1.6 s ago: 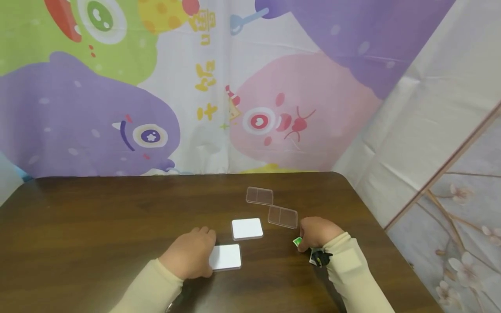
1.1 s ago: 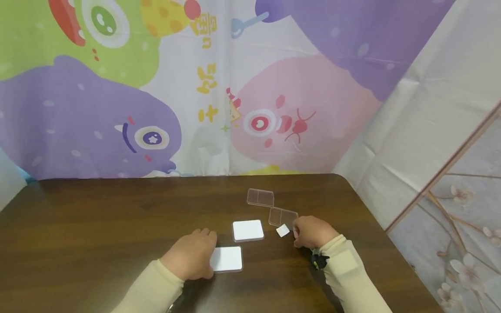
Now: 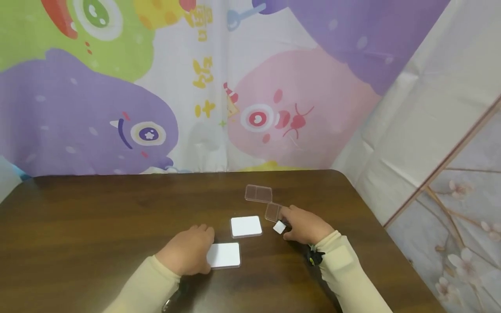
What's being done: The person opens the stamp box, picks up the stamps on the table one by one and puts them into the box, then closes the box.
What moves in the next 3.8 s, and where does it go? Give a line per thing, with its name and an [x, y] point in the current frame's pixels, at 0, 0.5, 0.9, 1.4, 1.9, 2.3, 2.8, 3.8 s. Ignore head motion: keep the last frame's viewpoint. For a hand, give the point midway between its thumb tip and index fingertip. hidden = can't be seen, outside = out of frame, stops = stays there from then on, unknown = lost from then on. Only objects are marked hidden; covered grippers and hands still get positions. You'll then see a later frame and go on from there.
small green stamp: [279, 227] [278, 231] [282, 234] [282, 231] [240, 253] [234, 256] stops
right hand: [279, 227] [276, 229] [278, 233] [279, 231] [238, 245] [231, 248] [233, 250] [290, 221]

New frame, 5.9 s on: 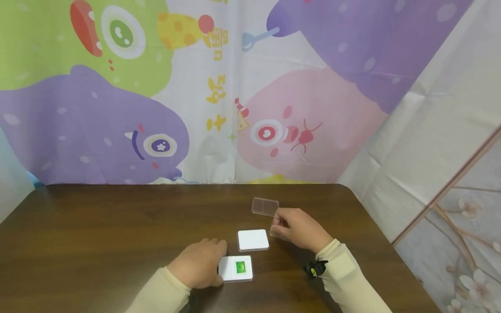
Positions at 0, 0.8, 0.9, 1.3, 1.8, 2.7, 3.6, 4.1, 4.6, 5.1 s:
small green stamp: [293, 241] [268, 231] [267, 231] [262, 230] [233, 253] [226, 265] stops
right hand: [271, 225] [263, 225] [263, 225] [261, 227] [233, 246] [226, 259] [226, 264] [226, 260] [228, 256] [254, 234]

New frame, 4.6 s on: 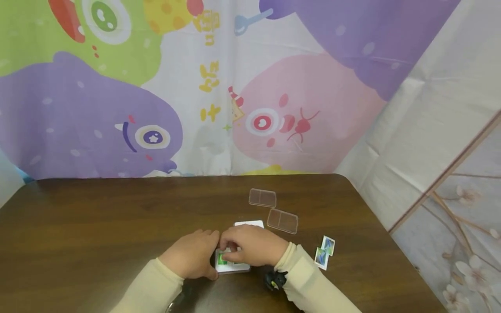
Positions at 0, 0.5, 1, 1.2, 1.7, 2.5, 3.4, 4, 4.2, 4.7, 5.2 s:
white stamp box tray: [232, 263] [232, 263] [234, 260] [233, 259] [225, 255] [209, 243] [197, 228] stops
white stamp box tray: [250, 223] [250, 223] [250, 223] [250, 223] [250, 223] [250, 223] [250, 223] [250, 223] [250, 223] [252, 235] [240, 249]
small green stamp: [238, 259] [238, 259] [239, 258] [238, 258] [230, 254] [214, 242] [202, 227] stops
small green stamp: [222, 258] [223, 258] [223, 258] [224, 259] [215, 255] [199, 243] [188, 228] stops
left hand: [217, 258] [217, 259] [225, 255] [227, 255] [219, 253] [205, 241] [194, 225] [224, 243] [222, 249] stops
right hand: [225, 249] [251, 226] [250, 227] [251, 228] [252, 229] [252, 229] [252, 229] [251, 229] [251, 229] [251, 231] [240, 244]

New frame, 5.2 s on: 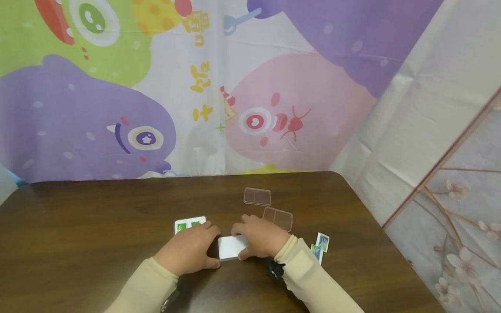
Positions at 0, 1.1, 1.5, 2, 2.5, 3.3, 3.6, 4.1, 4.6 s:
blue landscape stamp: [323, 242] [323, 242] [322, 243] [304, 230] [304, 233] [299, 224] [290, 211] [268, 201] [254, 195]
right hand: [234, 243] [320, 234] [318, 236] [299, 223] [298, 225] [293, 216] [283, 204] [264, 198] [253, 193]

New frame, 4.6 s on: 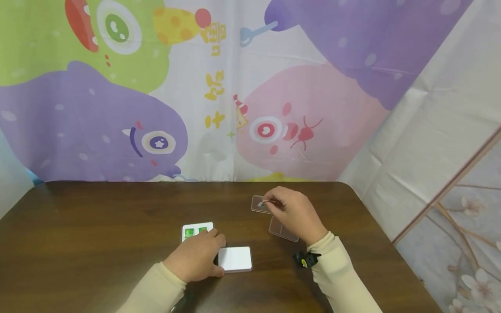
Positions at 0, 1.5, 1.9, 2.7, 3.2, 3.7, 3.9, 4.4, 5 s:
blue landscape stamp: [263, 203] [244, 258] stops
right hand: [262, 201] [236, 247] [236, 247] [239, 251] [239, 252] [239, 250] [239, 249] [292, 235] [314, 252]

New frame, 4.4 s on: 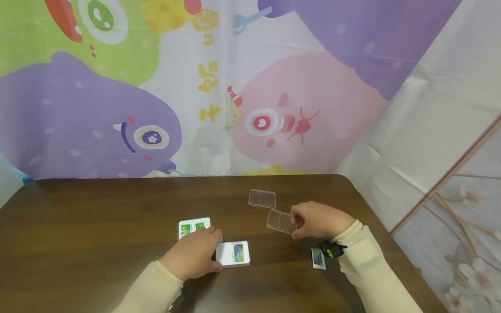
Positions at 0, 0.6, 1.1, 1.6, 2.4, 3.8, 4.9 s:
blue landscape stamp: [318, 258] [319, 259] [316, 252] [314, 242] [311, 233] [311, 225] [264, 195]
right hand: [289, 229] [312, 246] [311, 242] [310, 233] [307, 226] [305, 216] [257, 194]

